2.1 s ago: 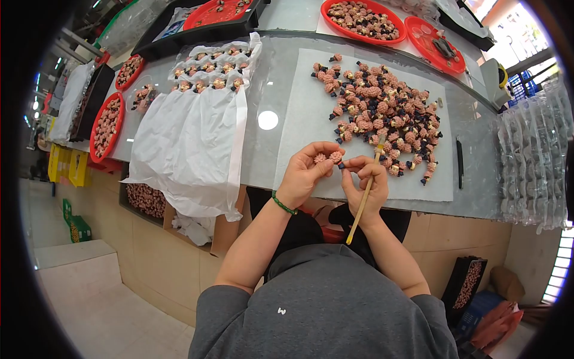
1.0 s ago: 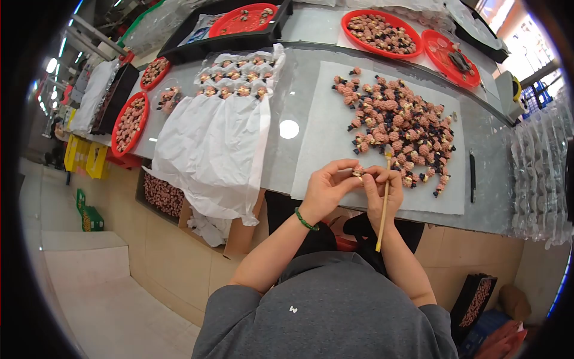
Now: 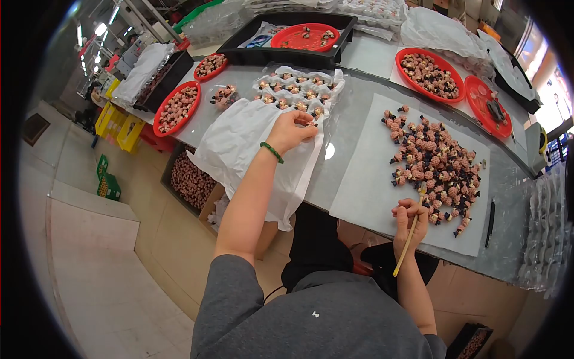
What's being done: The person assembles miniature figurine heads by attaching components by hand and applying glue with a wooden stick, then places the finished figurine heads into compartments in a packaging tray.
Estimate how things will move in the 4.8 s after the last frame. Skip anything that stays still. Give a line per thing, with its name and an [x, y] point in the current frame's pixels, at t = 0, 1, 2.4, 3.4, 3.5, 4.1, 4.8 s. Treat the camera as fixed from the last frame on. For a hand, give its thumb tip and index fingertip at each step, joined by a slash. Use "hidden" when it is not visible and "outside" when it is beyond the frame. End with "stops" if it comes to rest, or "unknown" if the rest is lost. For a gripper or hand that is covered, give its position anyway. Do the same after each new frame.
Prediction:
thin wooden brush: [410, 235] [410, 234] [406, 237] [405, 238] [407, 239] [427, 244] [423, 242]
left hand: [317, 131]/[313, 123] [314, 129]/[313, 124] outside outside outside [404, 186]/[406, 174] [399, 201]/[408, 194]
right hand: [401, 209]/[407, 210] [401, 210]/[407, 211] [398, 213]/[407, 210] [395, 214]/[405, 211] [397, 214]/[406, 211] [420, 225]/[429, 222] [411, 218]/[419, 218]

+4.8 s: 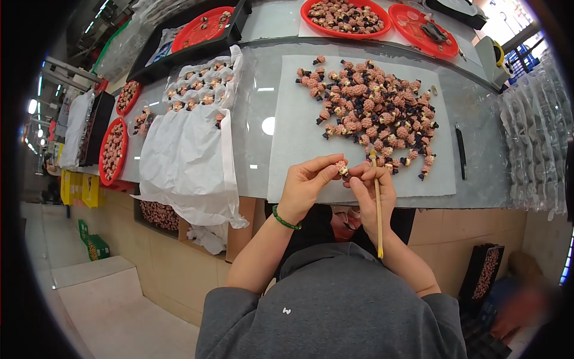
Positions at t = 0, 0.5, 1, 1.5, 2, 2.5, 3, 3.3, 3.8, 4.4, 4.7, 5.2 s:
thin wooden brush: [378, 205] [372, 208] [368, 210] [372, 192] [384, 202] [378, 210] [377, 210] [373, 208] [373, 211] [406, 178] [407, 210] [372, 215]
small pink-haired figurines: [343, 170] [342, 174] [343, 172] [326, 174] [342, 179] [343, 175] [345, 176] [347, 175] [346, 179] stops
left hand: [332, 167]/[342, 155] [335, 170]/[343, 160] [334, 170]/[341, 161] [326, 162]/[334, 154] [348, 181]/[352, 171] [338, 169]/[344, 161] [338, 171]/[345, 163] [338, 174]/[342, 167] [337, 176]/[341, 166] [337, 179]/[345, 169] [333, 174]/[342, 166] [333, 174]/[344, 167]
right hand: [354, 181]/[363, 178] [349, 186]/[361, 182] [349, 193]/[362, 191] [369, 172]/[373, 173] [360, 177]/[371, 176] [354, 189]/[366, 184] [352, 189]/[367, 183] [352, 190]/[369, 188] [354, 193]/[368, 193] [376, 178]/[366, 180] [386, 185]/[374, 181] [358, 198]/[362, 188]

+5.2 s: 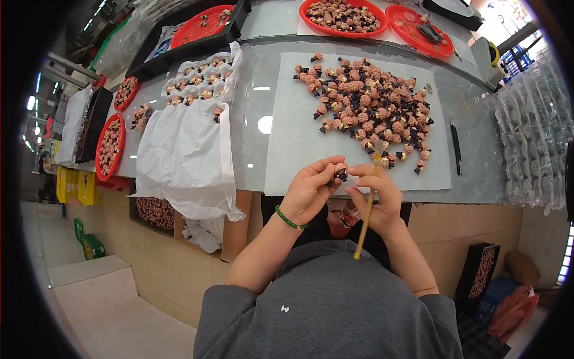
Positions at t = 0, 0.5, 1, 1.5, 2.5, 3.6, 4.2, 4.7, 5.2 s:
thin wooden brush: [370, 205] [369, 200] [382, 196] [378, 195] [364, 194] [363, 196] [361, 198] [360, 198] hidden
small pink-haired figurines: [340, 172] [342, 176] [344, 174] [342, 169] hidden [203, 115] stops
white tissue paper sheet: [184, 155] [184, 155] [184, 155] [184, 155] [184, 155] [181, 170] [184, 170] [184, 169] [178, 165]
left hand: [330, 165]/[341, 159] [336, 165]/[349, 162] [337, 167]/[341, 149] [343, 180]/[338, 161] [202, 114]/[198, 108] [187, 113]/[185, 109] [177, 114]/[175, 119] [167, 126]/[163, 124] [199, 121]/[199, 114]
right hand: [355, 188]/[360, 178] [352, 182]/[365, 174] [356, 175]/[370, 165] [351, 174]/[366, 166] [348, 170]/[351, 166] [347, 173]/[350, 170] stops

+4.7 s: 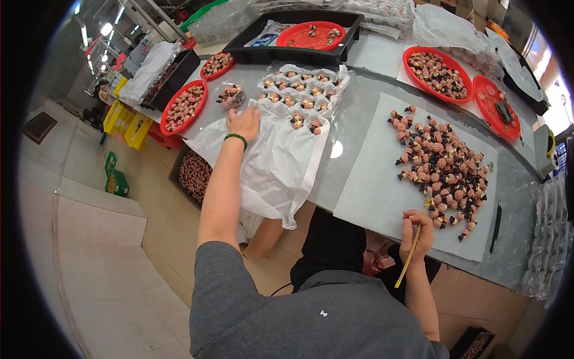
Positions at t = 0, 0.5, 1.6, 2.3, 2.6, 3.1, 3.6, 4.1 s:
thin wooden brush: [413, 245] hidden [437, 239] [424, 256] [421, 254] [418, 256] [415, 256] [440, 250]
left hand: [258, 115]/[253, 112] [296, 125]/[298, 119] [366, 182]/[372, 176] [402, 217]/[409, 207] [401, 216]/[408, 208] [399, 215]/[406, 210] [400, 215]/[406, 208] [402, 212]/[409, 206]

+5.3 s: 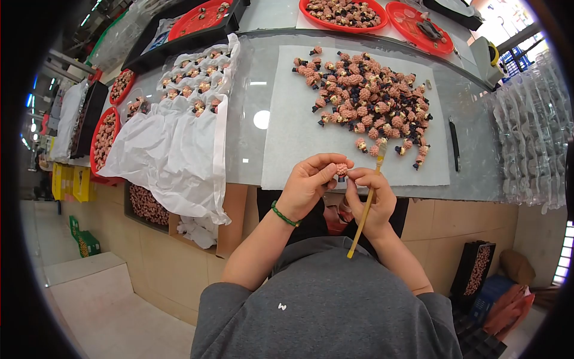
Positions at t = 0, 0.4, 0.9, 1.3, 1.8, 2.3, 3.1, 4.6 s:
thin wooden brush: [368, 203] [364, 201] [376, 202] [407, 179] [384, 207] [374, 200] [365, 203] [378, 178]
small pink-haired figurines: [342, 171] [342, 169] [341, 168] [343, 171] [341, 170] [345, 176] [332, 178] [183, 109]
left hand: [334, 165]/[344, 158] [332, 160]/[343, 156] [331, 159]/[342, 156] [330, 162]/[340, 158] [332, 163]/[341, 159] [336, 165]/[347, 151] [334, 183]/[336, 159] [323, 143]/[328, 132]
right hand: [350, 184]/[361, 180] [347, 185]/[356, 184] [367, 174]/[368, 171] [369, 172]/[362, 171] [368, 177]/[371, 174] [362, 177]/[378, 175] [351, 176]/[363, 175] [373, 158]/[384, 163]

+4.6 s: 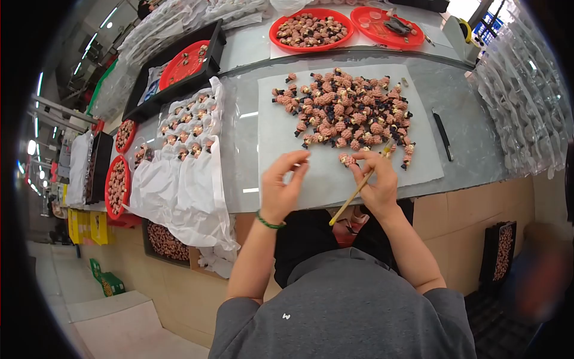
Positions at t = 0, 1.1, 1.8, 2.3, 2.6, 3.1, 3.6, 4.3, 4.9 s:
thin wooden brush: [361, 187] [347, 198] [346, 198] [339, 190] [342, 197] [349, 201] [346, 197] [347, 199] [350, 194]
small pink-haired figurines: [347, 160] [325, 171] [318, 166] [324, 168] [319, 170] [321, 172] [316, 169] [319, 175] [318, 177]
left hand: [302, 165]/[305, 154] [318, 169]/[323, 161] [312, 167]/[311, 154] [308, 163]/[316, 153] [310, 165]/[318, 158] [313, 167]/[320, 160] [316, 174]/[313, 161] [317, 173]/[312, 150] [321, 184]/[317, 164]
right hand: [354, 168]/[364, 171] [330, 180]/[343, 178] [331, 180]/[346, 178] [331, 175]/[342, 177] [328, 178]/[340, 175] [330, 179]/[342, 176] [330, 180]/[345, 177] [330, 176]/[342, 176] [329, 174]/[344, 172]

